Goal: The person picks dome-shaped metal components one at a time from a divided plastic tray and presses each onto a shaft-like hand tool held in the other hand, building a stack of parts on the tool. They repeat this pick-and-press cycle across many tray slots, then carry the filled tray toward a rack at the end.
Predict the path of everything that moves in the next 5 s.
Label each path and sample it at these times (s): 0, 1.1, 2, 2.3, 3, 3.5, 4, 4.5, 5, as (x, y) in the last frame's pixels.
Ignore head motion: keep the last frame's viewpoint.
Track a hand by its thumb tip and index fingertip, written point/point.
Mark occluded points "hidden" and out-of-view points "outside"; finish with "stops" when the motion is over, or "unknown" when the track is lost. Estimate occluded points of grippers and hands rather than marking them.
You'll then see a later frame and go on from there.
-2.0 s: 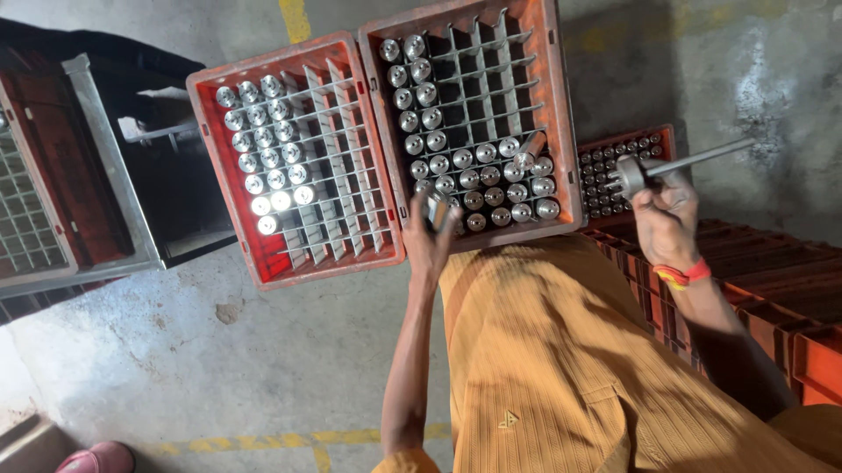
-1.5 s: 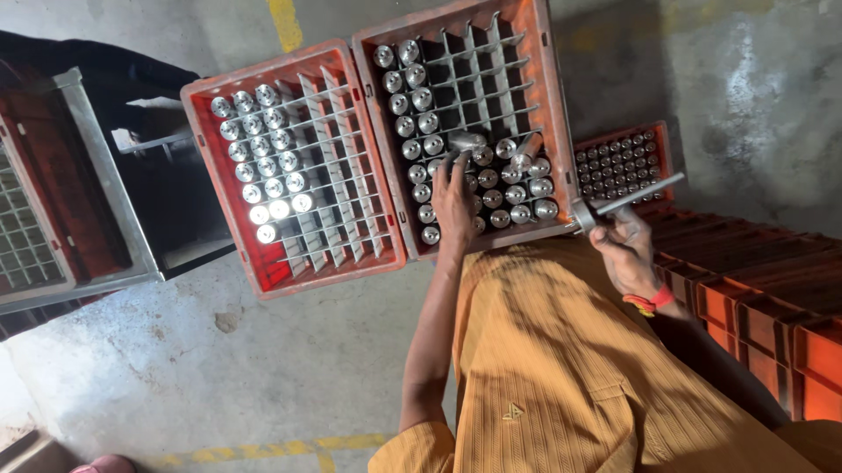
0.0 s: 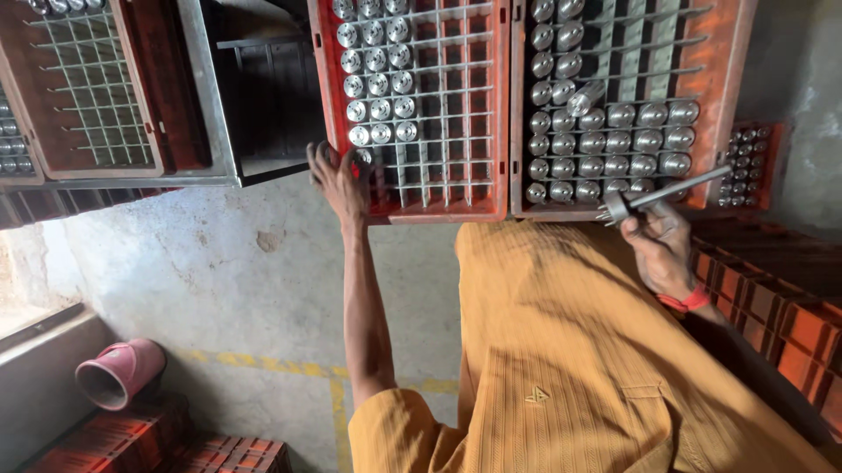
steel pin gauge tool with long shaft: (645, 200) (683, 199) (733, 201) (679, 210) (636, 210) (665, 227) (810, 181) (727, 213) (670, 207)
domed steel cylinder: (362, 158) (637, 224) (627, 91) stops
domed steel cylinder: (407, 130) (407, 130) (407, 130) (406, 132) (505, 199) (615, 246) (651, 94) (657, 89) (657, 89)
left hand: (368, 167)/(352, 147) (638, 241)/(621, 209) (536, 162)/(541, 141) (412, 141)/(384, 122) (531, 190)/(518, 198) (624, 266)/(619, 230) (635, 119)/(640, 76) (435, 161)/(427, 136) (397, 132)/(374, 117)
right hand: (625, 222)/(630, 206) (665, 228)/(666, 196) (700, 222)/(714, 195) (650, 229)/(658, 203) (615, 241)/(616, 212) (639, 263)/(636, 229) (764, 199)/(786, 175) (695, 231)/(707, 206) (641, 229)/(648, 205)

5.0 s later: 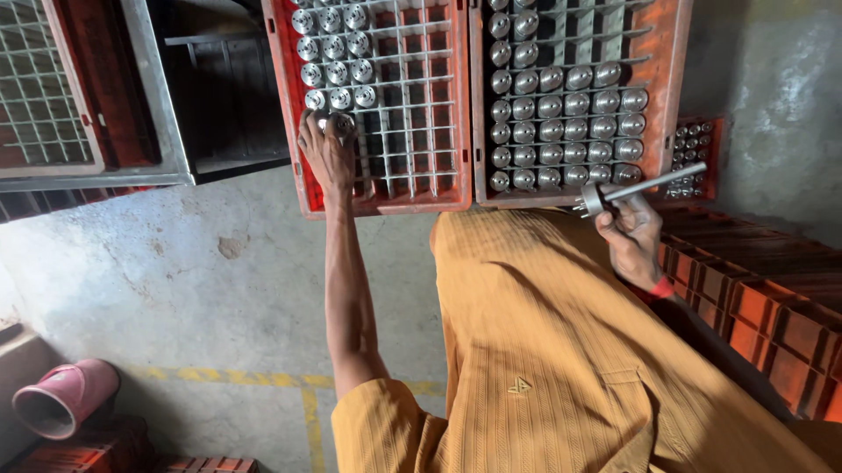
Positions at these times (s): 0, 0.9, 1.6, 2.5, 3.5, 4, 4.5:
steel pin gauge tool with long shaft: (624, 192) (622, 211) (818, 178) (646, 180) (614, 176) (695, 171) (711, 182)
domed steel cylinder: (342, 125) (573, 227) (618, 88) (638, 74) stops
domed steel cylinder: (320, 124) (320, 124) (320, 124) (319, 126) (555, 207) (567, 169) (557, 53)
left hand: (358, 124)/(333, 109) (583, 240)/(572, 212) (612, 107)/(606, 65) (331, 141)/(304, 114) (558, 221)/(546, 201) (572, 194)/(543, 157) (502, 100)/(507, 81)
right hand: (599, 214)/(603, 190) (598, 239)/(600, 204) (771, 192)/(797, 172) (619, 202)/(624, 180) (590, 208)/(593, 178) (662, 190)/(674, 166) (677, 197)/(692, 178)

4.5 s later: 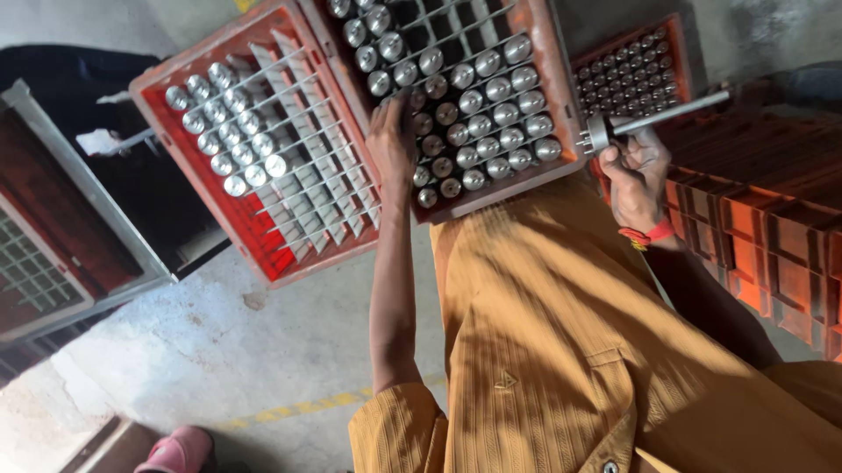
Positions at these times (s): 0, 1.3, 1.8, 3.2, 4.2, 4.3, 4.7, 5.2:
steel pin gauge tool with long shaft: (631, 125) (519, 126) (523, 122) (536, 117) (577, 144) (564, 144) (529, 137) (599, 88)
domed steel cylinder: (275, 166) (275, 166) (275, 166) (275, 166) (250, 207) (266, 207) (477, 178) (488, 149)
left hand: (407, 110)/(404, 92) (374, 154)/(353, 145) (376, 151)/(353, 145) (373, 153)/(351, 146) (283, 200)/(247, 199) (295, 189)/(269, 176) (484, 182)/(474, 165) (501, 147)/(471, 125)
right hand: (605, 149)/(612, 127) (498, 144)/(508, 113) (502, 141)/(512, 106) (515, 137)/(526, 105) (549, 168)/(554, 143) (539, 171)/(543, 148) (513, 174)/(514, 140) (571, 120)/(575, 93)

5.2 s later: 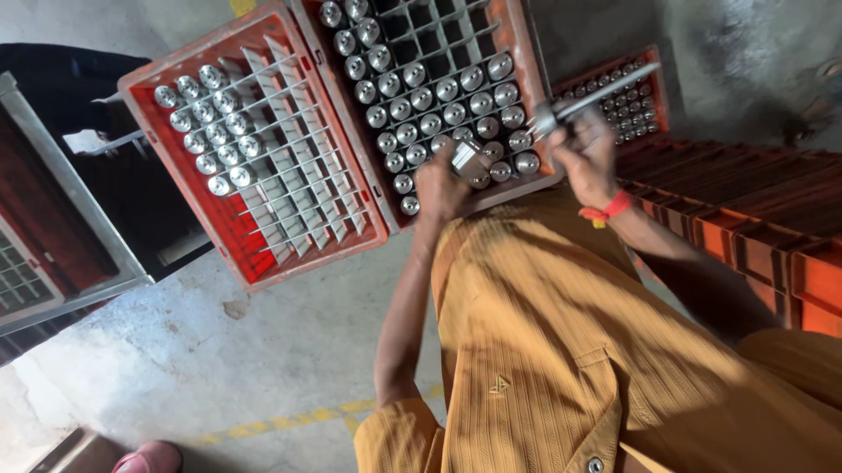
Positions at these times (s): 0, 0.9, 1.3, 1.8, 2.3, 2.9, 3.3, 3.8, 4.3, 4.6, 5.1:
steel pin gauge tool with long shaft: (575, 106) (563, 143) (530, 163) (480, 167) (616, 93) (563, 127) (517, 113) (491, 112) (509, 111) (550, 90) (510, 90)
domed steel cylinder: (468, 160) (434, 61) stops
domed steel cylinder: (241, 176) (242, 175) (222, 224) (446, 204) (462, 74) (458, 51) stops
left hand: (483, 160)/(454, 138) (262, 169)/(230, 163) (264, 212)/(230, 209) (469, 208)/(452, 189) (463, 88)/(442, 57) (378, 170)/(345, 164) (374, 141)/(340, 141) (340, 139)/(318, 148) (341, 155)/(323, 158) (277, 176)/(228, 176) (229, 162)/(181, 168)
right hand: (548, 136)/(552, 110) (542, 161)/(542, 146) (512, 186)/(510, 166) (467, 204)/(464, 173) (582, 120)/(590, 98) (531, 156)/(539, 133) (500, 132)/(499, 104) (478, 138)/(477, 108) (489, 136)/(487, 107) (527, 113)/(531, 82) (486, 118)/(490, 86)

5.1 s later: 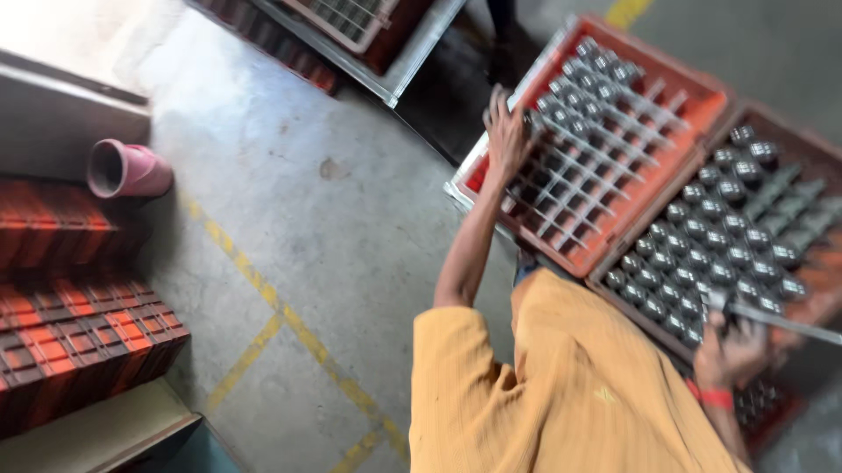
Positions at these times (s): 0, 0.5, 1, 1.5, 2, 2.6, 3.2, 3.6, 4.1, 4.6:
steel pin gauge tool with long shaft: (755, 314) (733, 256) (725, 306) outside (796, 407) (730, 381) (709, 355) (832, 396) (779, 411) (728, 395)
domed steel cylinder: (530, 122) (635, 253) (677, 315) (780, 275) (810, 281) stops
domed steel cylinder: (582, 133) (582, 133) (582, 133) (582, 133) (582, 133) (555, 146) (641, 343) (687, 263) (748, 213) (748, 213)
left hand: (548, 126)/(526, 95) (643, 264)/(644, 239) (681, 337)/(680, 306) (736, 266)/(809, 245) (624, 184)/(636, 158) (567, 162)/(559, 139) (639, 369)/(644, 348) (689, 282)/(682, 249) (677, 213)/(706, 202) (553, 132)/(544, 110)
right hand: (713, 306)/(742, 295) (691, 271)/(705, 256) (695, 319)/(703, 303) (806, 393)/(820, 392) (757, 399)/(775, 397) (691, 371)/(708, 361) (670, 366)/(686, 342) (785, 388)/(809, 381) (733, 400)/(758, 393) (692, 390)/(714, 379)

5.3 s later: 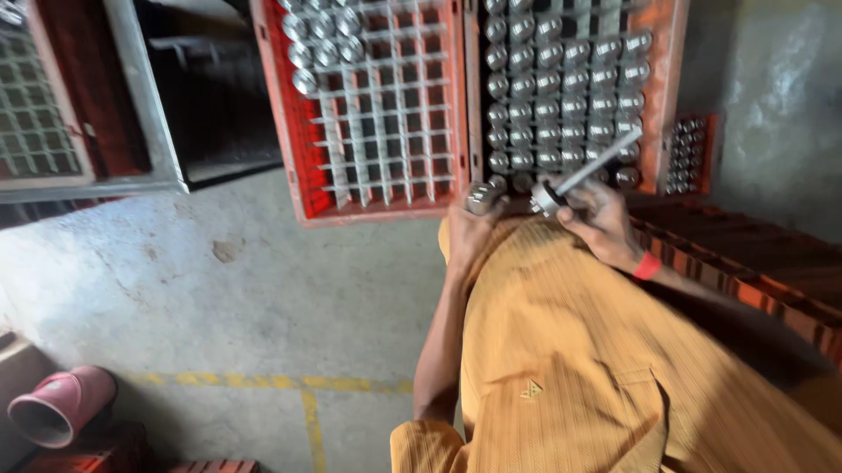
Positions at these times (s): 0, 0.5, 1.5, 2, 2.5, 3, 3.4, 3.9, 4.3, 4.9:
steel pin gauge tool with long shaft: (574, 180) (609, 214) (819, 144) (686, 202) (655, 206) (608, 212) (608, 215) (611, 234) (635, 232) (712, 182)
domed steel cylinder: (483, 198) (565, 244) (545, 140) (577, 22) (568, 31) stops
domed steel cylinder: (305, 81) (305, 81) (305, 81) (305, 81) (305, 81) (302, 81) (366, 172) (576, 243) (591, 244) (566, 184)
left hand: (506, 196)/(497, 193) (587, 255)/(578, 239) (552, 141)/(536, 136) (570, 38)/(574, 14) (368, 98)/(375, 82) (313, 84)/(290, 61) (394, 179)/(377, 161) (573, 257)/(562, 236) (589, 258)/(576, 241) (570, 194)/(543, 159)
right hand: (559, 215)/(556, 185) (598, 255)/(582, 220) (758, 167)/(780, 139) (651, 227)/(663, 201) (628, 231)/(635, 204) (586, 238)/(588, 211) (585, 241)/(590, 215) (589, 266)/(593, 235) (622, 261)/(622, 233) (681, 205)/(696, 181)

